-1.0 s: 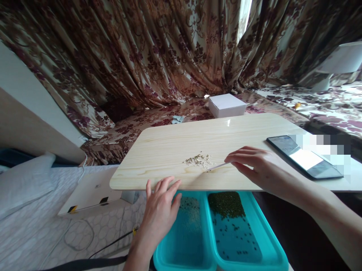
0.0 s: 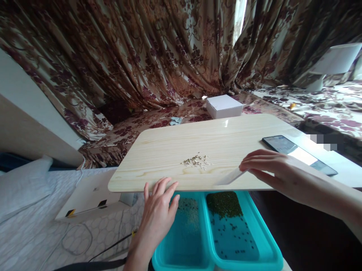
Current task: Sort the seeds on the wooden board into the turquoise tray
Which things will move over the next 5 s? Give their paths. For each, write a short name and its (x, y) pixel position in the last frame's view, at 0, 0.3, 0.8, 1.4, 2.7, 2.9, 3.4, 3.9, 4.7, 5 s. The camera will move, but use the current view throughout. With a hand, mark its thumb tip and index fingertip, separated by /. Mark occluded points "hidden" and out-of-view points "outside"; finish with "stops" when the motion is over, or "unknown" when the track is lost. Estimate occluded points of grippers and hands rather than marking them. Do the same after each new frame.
white paper card: (232, 177) (247, 195) (257, 184) (247, 183) (217, 185) (212, 197) (224, 159) (216, 160) (204, 154) (210, 158)
left hand: (173, 193)/(179, 183) (171, 195)/(176, 185) (169, 190)/(174, 182) (168, 189)/(175, 181) (166, 183)/(173, 177) stops
right hand: (250, 165)/(239, 171) (273, 183)/(257, 193) (269, 178)/(262, 173) (277, 186)/(251, 181) (220, 170)/(220, 173) (214, 178)/(211, 182) (230, 159)/(229, 159) (221, 156)/(219, 158) (215, 151)/(210, 156) (221, 154)/(215, 157)

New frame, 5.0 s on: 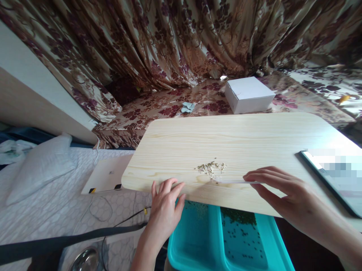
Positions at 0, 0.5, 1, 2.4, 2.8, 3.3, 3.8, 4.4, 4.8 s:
white paper card: (235, 181) (238, 186) (234, 185) (217, 196) (216, 191) (224, 195) (255, 209) (237, 191) (230, 210)
right hand: (251, 182)/(242, 182) (258, 186)/(249, 188) (253, 184)/(243, 184) (235, 184)/(223, 192) (236, 181)/(221, 187) (243, 182)/(230, 189) (273, 201)/(265, 206) (245, 187)/(239, 181) (241, 200)/(230, 196)

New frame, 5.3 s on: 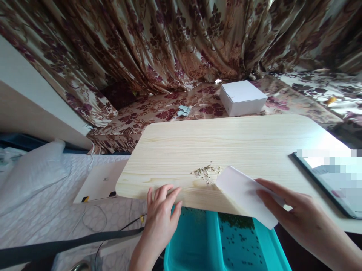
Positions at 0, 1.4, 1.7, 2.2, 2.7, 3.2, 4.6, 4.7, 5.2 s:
white paper card: (247, 194) (235, 185) (235, 186) (236, 184) (241, 188) (244, 195) (220, 177) (223, 177) (228, 189)
right hand: (260, 190)/(251, 185) (260, 189)/(247, 187) (258, 190)/(245, 187) (260, 188)/(248, 185) (265, 190)/(252, 187) (266, 195)/(253, 193) (239, 180)/(227, 179) (242, 180)/(230, 178) (246, 193)/(233, 186)

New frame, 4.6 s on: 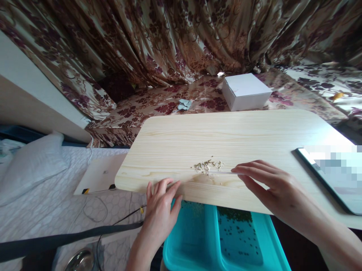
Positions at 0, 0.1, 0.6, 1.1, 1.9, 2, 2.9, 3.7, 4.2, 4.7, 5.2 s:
white paper card: (223, 172) (226, 172) (230, 185) (252, 195) (239, 203) (239, 202) (238, 196) (223, 211) (236, 168) (238, 172) (241, 176)
right hand: (243, 176)/(230, 174) (245, 176)/(233, 173) (249, 189)/(235, 181) (264, 191)/(263, 188) (246, 202)/(240, 194) unknown

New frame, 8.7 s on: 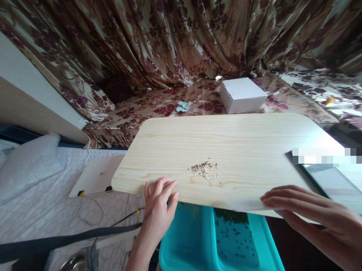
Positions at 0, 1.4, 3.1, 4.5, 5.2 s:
white paper card: hidden (233, 178) hidden (231, 177) (225, 173)

